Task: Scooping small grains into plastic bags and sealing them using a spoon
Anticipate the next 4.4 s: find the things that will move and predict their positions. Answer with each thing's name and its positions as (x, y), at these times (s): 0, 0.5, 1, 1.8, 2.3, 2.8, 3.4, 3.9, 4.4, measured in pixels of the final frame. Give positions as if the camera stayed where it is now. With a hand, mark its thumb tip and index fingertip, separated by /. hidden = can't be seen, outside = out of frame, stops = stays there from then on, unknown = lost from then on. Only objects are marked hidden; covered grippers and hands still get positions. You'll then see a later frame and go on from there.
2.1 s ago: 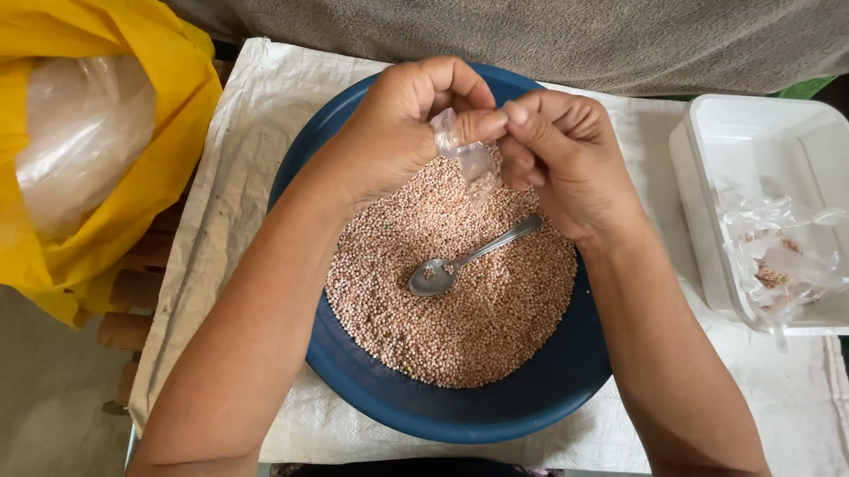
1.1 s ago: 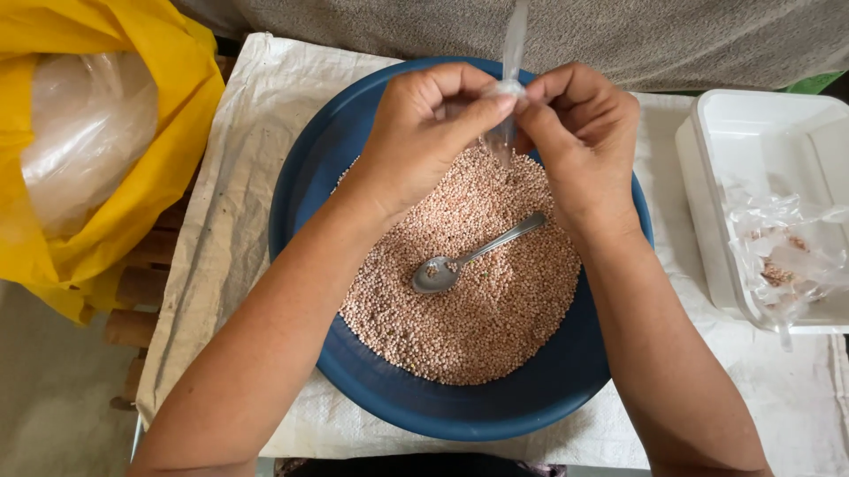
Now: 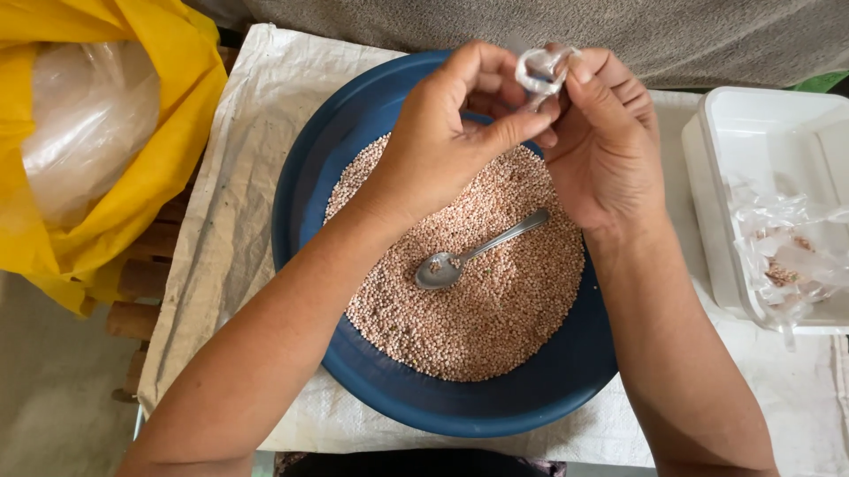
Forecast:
small clear plastic bag: (541, 74) (557, 87) hidden hidden hidden hidden hidden hidden hidden
small clear plastic bag: hidden hidden hidden hidden hidden (64, 76) (343, 105) (411, 123) (415, 123)
left hand: (551, 119)/(525, 84) (537, 144)/(517, 126) (114, 122)/(124, 109) (2, 49)/(8, 66) (67, 123)/(89, 132) (68, 83)/(39, 95) (361, 61)/(378, 63) (424, 120)/(445, 103) (441, 109)/(456, 113)
right hand: (572, 69)/(566, 78) (616, 49)/(623, 67) (813, 234)/(831, 225) (469, 241)/(454, 210) (482, 243)/(464, 216) (482, 244)/(464, 215) (478, 241)/(474, 219) (499, 236)/(495, 235) (501, 258)/(489, 255)

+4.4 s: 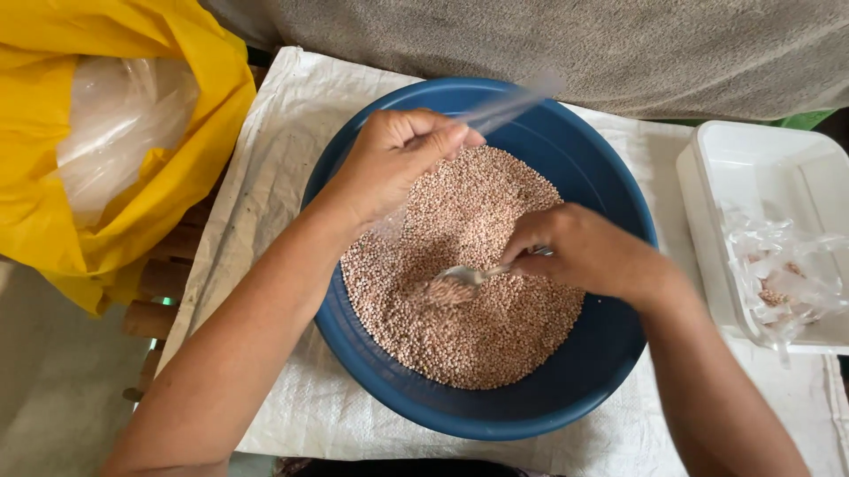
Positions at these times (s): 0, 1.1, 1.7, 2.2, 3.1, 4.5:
metal spoon: (486, 274) (681, 164) (675, 137) (664, 117) (610, 109) (520, 280)
small clear plastic bag: (438, 143) (456, 160) (452, 164) (451, 167) (457, 188) (615, 118)
left hand: (463, 131)/(476, 135) (478, 156)/(469, 154) (473, 150)/(475, 131) (471, 139)/(475, 143) (496, 191)/(503, 167) (529, 216)/(538, 177)
right hand: (512, 273)/(499, 270) (744, 170)/(725, 144) (745, 140)/(725, 110) (734, 112)/(719, 94) (661, 103)/(641, 82) (651, 79)/(651, 82)

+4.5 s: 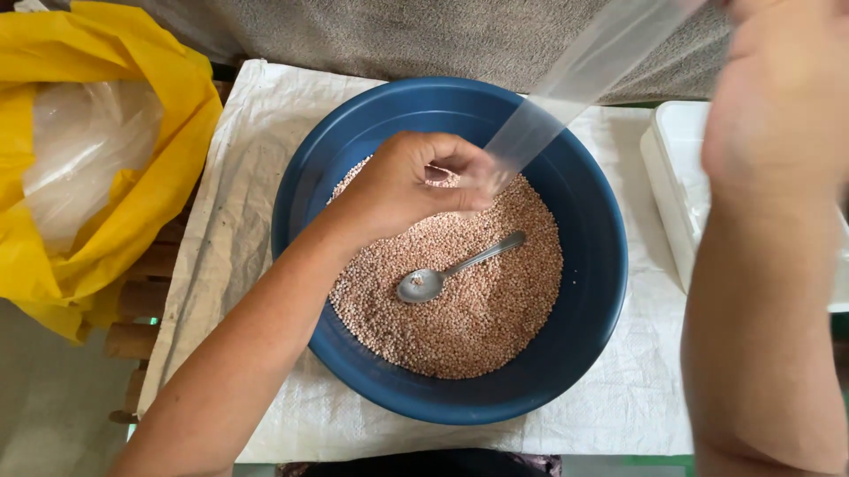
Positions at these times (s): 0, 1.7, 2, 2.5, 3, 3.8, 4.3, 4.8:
small clear plastic bag: (554, 103) (537, 143) (484, 129) (513, 159) (501, 209) (501, 172) (495, 178) (511, 115)
left hand: (489, 204)/(495, 166) (481, 236)/(478, 273) (460, 206)/(461, 245) (459, 255)/(454, 299) (432, 290)/(425, 342) (446, 267)/(441, 319) (426, 286)/(414, 333) (528, 156)/(511, 147)

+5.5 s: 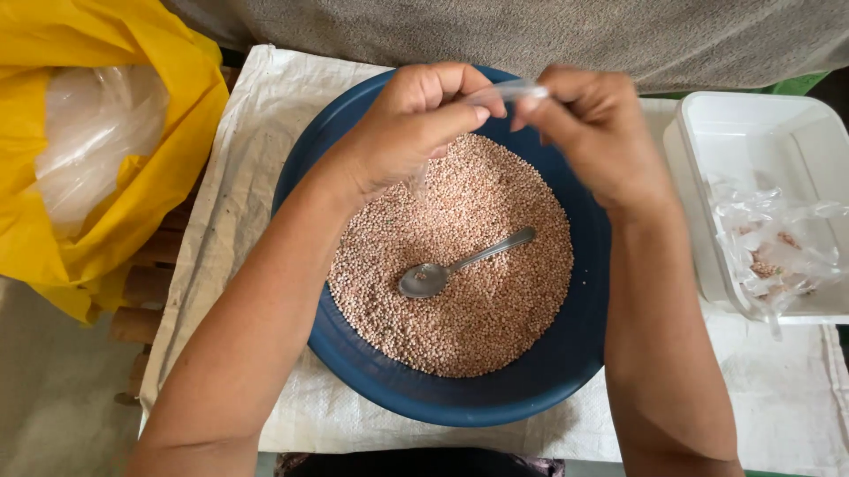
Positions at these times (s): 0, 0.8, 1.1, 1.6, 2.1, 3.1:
small clear plastic bag: (491, 94) (480, 141) (479, 150) (471, 123) (442, 89) (499, 88)
left hand: (485, 115)/(497, 120) (492, 88)/(464, 112) (508, 119)/(478, 118) (499, 123)/(488, 105) (472, 58)/(462, 63) (497, 84)/(508, 81)
right hand: (509, 109)/(510, 127) (497, 144)/(476, 171) (506, 123)/(494, 155) (563, 61)/(511, 85) (432, 143)/(447, 133) (491, 80)/(508, 85)

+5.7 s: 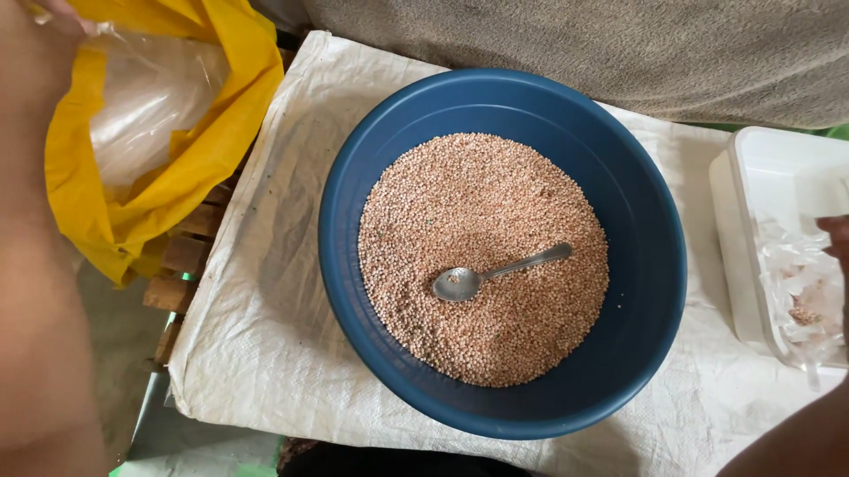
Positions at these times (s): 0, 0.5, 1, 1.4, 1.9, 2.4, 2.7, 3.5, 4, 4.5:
metal spoon: (494, 273) (494, 273) (494, 273) (494, 273) (494, 273) (521, 247) (535, 293) (606, 167) (617, 173) (547, 283)
small clear plastic bag: (117, 42) (442, 159) (536, 98) (611, 89) (426, 171) (440, 201) (448, 208) (464, 224) (447, 225) (448, 211)
left hand: (96, 19)/(69, 23) (466, 176)/(454, 157) (502, 220)/(500, 147) (463, 163)/(465, 176) (455, 26)/(447, 32) (483, 168)/(490, 144) (498, 190)/(492, 159) (505, 220)/(508, 178) (508, 204)/(500, 177) (481, 177)/(500, 145)

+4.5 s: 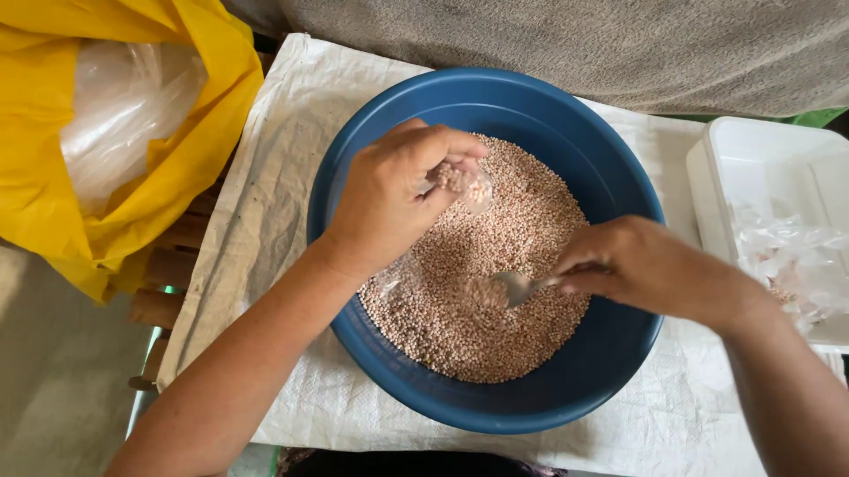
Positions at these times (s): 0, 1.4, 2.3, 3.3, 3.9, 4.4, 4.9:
metal spoon: (533, 285) (599, 204) (529, 258) (508, 296) stops
small clear plastic bag: (431, 219) (440, 260) (429, 254) (557, 152) (557, 158) (587, 139) (551, 141)
left hand: (463, 183)/(481, 151) (498, 267)/(497, 232) (492, 233)/(496, 206) (485, 246)/(484, 213) (618, 137)/(629, 130) (561, 196)/(575, 230) (490, 227)/(502, 265)
right hand: (557, 296)/(553, 291) (642, 212)/(626, 201) (559, 262)/(555, 249) (635, 82)/(619, 111) (614, 77)/(634, 72) unknown

